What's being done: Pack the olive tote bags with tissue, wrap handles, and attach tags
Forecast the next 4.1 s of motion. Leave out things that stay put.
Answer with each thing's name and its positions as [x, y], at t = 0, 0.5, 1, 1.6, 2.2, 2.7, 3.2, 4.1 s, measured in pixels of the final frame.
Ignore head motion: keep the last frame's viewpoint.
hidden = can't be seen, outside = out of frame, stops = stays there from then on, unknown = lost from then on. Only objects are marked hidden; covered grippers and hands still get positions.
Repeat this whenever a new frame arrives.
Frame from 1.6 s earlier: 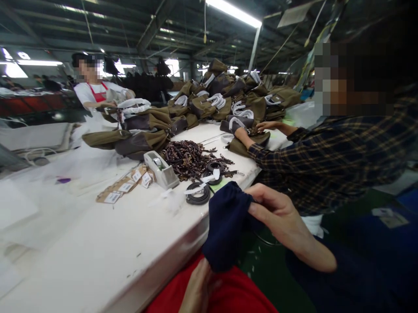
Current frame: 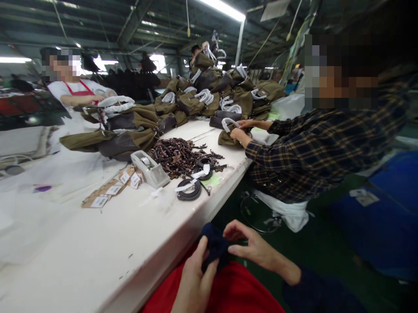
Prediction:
navy fabric sleeve protector: [215, 244] [191, 229] [160, 209] [175, 195] outside outside outside outside

